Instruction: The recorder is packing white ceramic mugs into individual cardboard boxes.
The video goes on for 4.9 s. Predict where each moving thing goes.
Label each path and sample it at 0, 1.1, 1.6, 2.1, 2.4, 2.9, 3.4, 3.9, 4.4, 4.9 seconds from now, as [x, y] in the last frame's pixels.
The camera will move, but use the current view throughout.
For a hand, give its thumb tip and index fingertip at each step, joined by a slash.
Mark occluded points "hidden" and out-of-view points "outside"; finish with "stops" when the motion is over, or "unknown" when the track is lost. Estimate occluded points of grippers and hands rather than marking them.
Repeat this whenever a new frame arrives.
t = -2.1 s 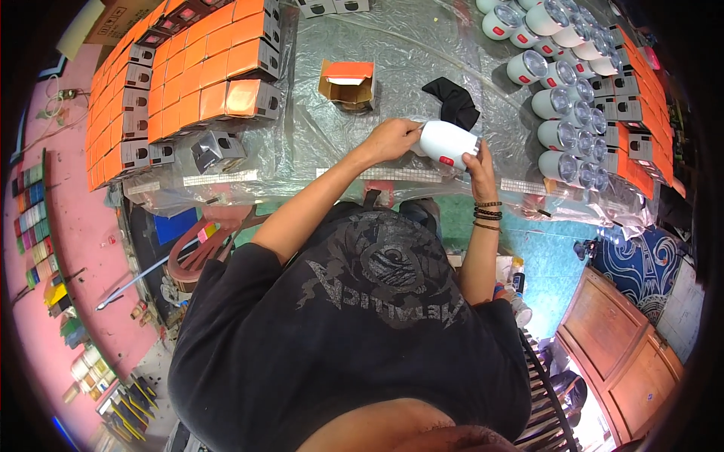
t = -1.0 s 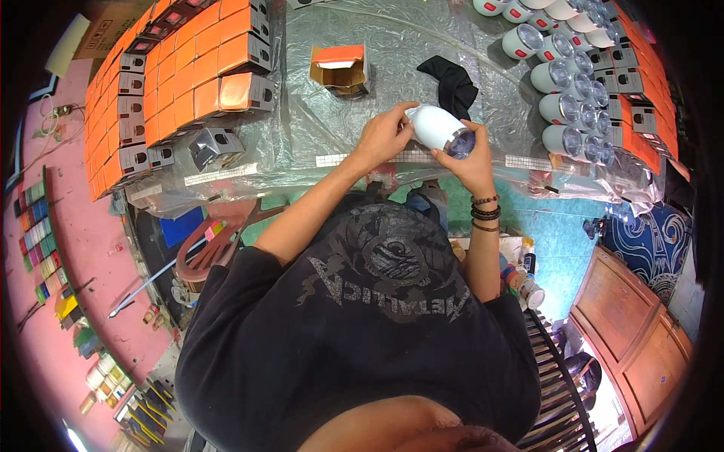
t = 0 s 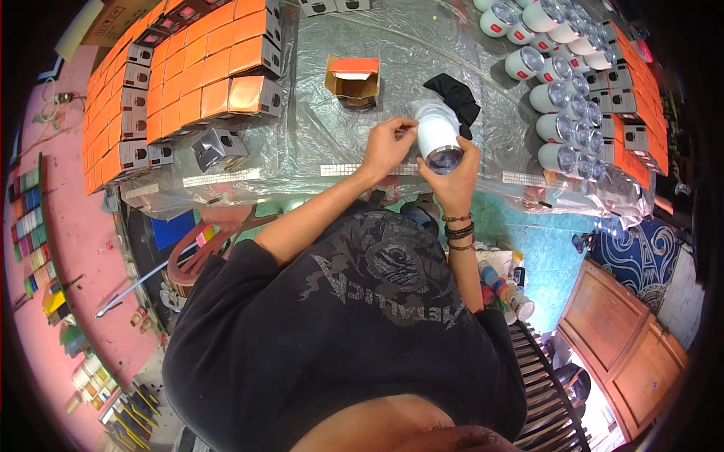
white mug with clear lid and red logo: [439, 141] [435, 129] [423, 120] [423, 123] [423, 121] [422, 123] [427, 122] [427, 122] [419, 126] [428, 120]
thin clear plastic bag: [432, 114] [427, 118] [421, 118] [422, 117] [424, 120] [423, 121] [429, 118] [429, 119] [420, 124] [427, 119]
left hand: [414, 130]/[414, 124] [412, 111]/[432, 134] [404, 120]/[413, 130] [420, 128]/[398, 125] [402, 117]/[393, 119] [391, 120]/[388, 116] [419, 127]/[430, 112] [432, 128]/[438, 101] [423, 125]/[419, 118] [351, 96]/[345, 91]
right hand: [422, 160]/[460, 138] [418, 146]/[462, 125] [410, 125]/[443, 109] [436, 119]/[446, 118] [449, 118]/[453, 119] [453, 116]/[453, 114] [449, 116]/[447, 109] [438, 118]/[446, 109] [409, 143]/[428, 109] [421, 128]/[444, 100]

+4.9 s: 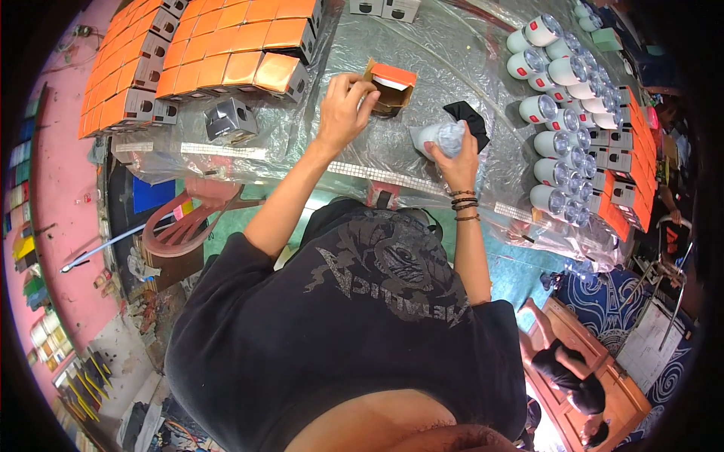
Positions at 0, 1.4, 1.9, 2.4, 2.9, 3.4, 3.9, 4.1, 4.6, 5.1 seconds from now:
white mug with clear lid and red logo: [441, 139] [391, 91] [389, 89] hidden hidden hidden hidden hidden hidden hidden
thin clear plastic bag: [440, 138] [391, 91] [389, 89] hidden hidden hidden hidden hidden hidden hidden
left hand: [380, 100]/[376, 93] [381, 111]/[396, 58] [387, 108]/[396, 62] [382, 93]/[386, 75] [381, 96]/[381, 72] [385, 98]/[367, 66] [396, 107]/[382, 57] [396, 104]/[381, 57] [399, 85]/[379, 61] [402, 83]/[382, 60]
right hand: [433, 145]/[460, 124] [395, 110]/[386, 70] [397, 101]/[392, 77] [389, 103]/[388, 94] [396, 84]/[414, 78] [401, 87]/[419, 62] [396, 96]/[391, 71] [402, 85]/[397, 66] [408, 71]/[399, 58] [409, 69]/[400, 56]

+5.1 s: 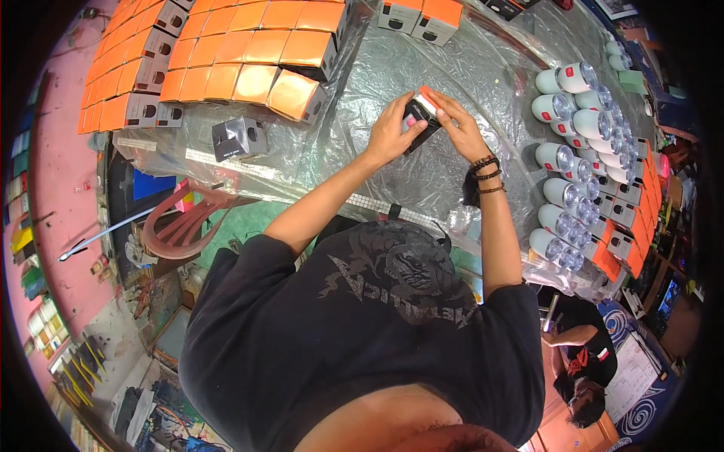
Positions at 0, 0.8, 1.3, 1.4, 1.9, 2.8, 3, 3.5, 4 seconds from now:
left hand: [427, 124]/[409, 92] [439, 140]/[415, 86] [428, 130]/[418, 94] [426, 129]/[417, 95] [424, 130]/[417, 91] [419, 131]/[418, 87] stops
right hand: [438, 112]/[430, 94] [445, 115]/[436, 96] [441, 118]/[436, 96] [439, 122]/[433, 96] [436, 122]/[432, 103] [434, 118]/[435, 111] [436, 118]/[436, 111] [430, 117]/[433, 108] [423, 115]/[437, 99]

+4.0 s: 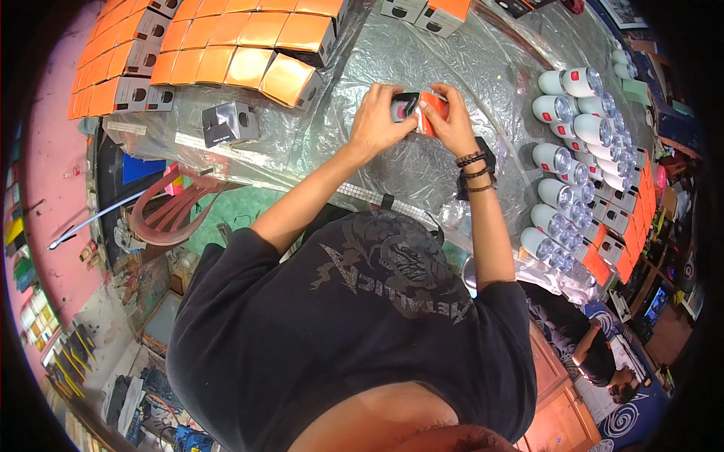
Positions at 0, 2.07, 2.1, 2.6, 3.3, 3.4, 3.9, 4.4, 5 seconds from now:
orange-topped cardboard mug box: [417, 112] [402, 115] [405, 115] [604, 232] [608, 244] [607, 242] [612, 247] stops
left hand: [414, 117]/[401, 88] [394, 124]/[382, 97] [396, 124]/[384, 97] [425, 151]/[425, 139] [435, 168]/[430, 158] [433, 169]/[428, 159] [447, 182]/[441, 172] [445, 186]/[439, 176] [443, 174]/[437, 167]
right hand: [420, 105]/[437, 89] [386, 143]/[418, 115] [390, 143]/[423, 115] [588, 223]/[610, 241] [600, 236]/[605, 259] [599, 234]/[600, 253] [615, 273]/[610, 270] [613, 273]/[609, 267] [612, 286]/[607, 280]

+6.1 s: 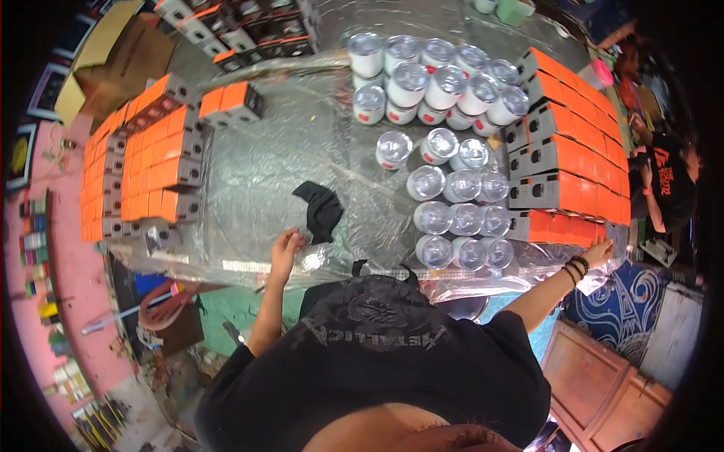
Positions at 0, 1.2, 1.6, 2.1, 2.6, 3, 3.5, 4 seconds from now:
orange-topped cardboard mug box: [241, 103] [241, 103] [252, 100] [260, 146] [256, 149] [254, 168] stops
left hand: [294, 234]/[298, 229] [236, 240]/[238, 237] [242, 218]/[246, 214] [266, 175]/[242, 148] [265, 170]/[251, 147] [268, 184]/[244, 156] [272, 185]/[247, 157] [275, 186]/[248, 157]
right hand: [612, 241]/[611, 241] [272, 127]/[274, 113] [263, 105]/[251, 77] [247, 133]/[288, 131] [258, 160]/[273, 122] [256, 174]/[255, 145] [259, 170]/[250, 146] [260, 175]/[248, 150]

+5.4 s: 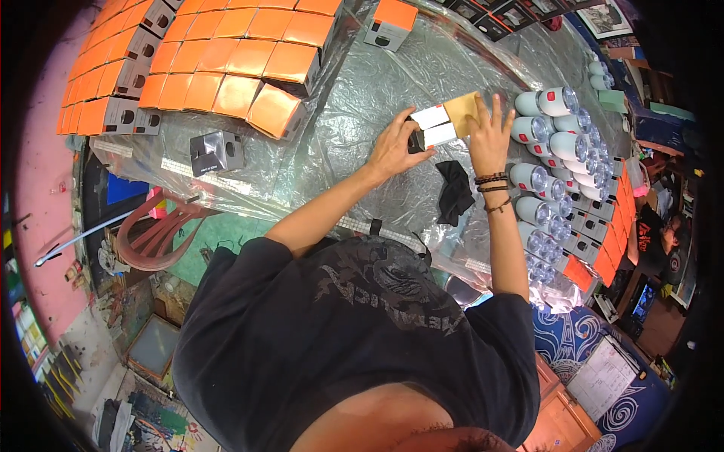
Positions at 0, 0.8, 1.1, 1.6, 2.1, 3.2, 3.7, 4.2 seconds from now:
orange-topped cardboard mug box: [436, 127] [438, 127] [438, 132] [438, 129] [423, 97] [412, 98] stops
thin clear plastic bag: hidden [432, 138] [432, 138] [428, 132] [472, 118] [398, 171] [390, 177] [389, 173]
left hand: [432, 154]/[417, 124] [427, 154]/[419, 125] [425, 157]/[423, 130] [426, 155]/[421, 104] [426, 130]/[402, 81] [400, 180]/[403, 178] [375, 160]/[377, 160] [354, 160]/[348, 147]
right hand: [475, 126]/[472, 113] [453, 137]/[459, 136] [457, 139]/[459, 138] [436, 133]/[440, 133] [494, 140]/[494, 131] [408, 192]/[420, 178] [501, 184]/[519, 166] [524, 191]/[536, 161]

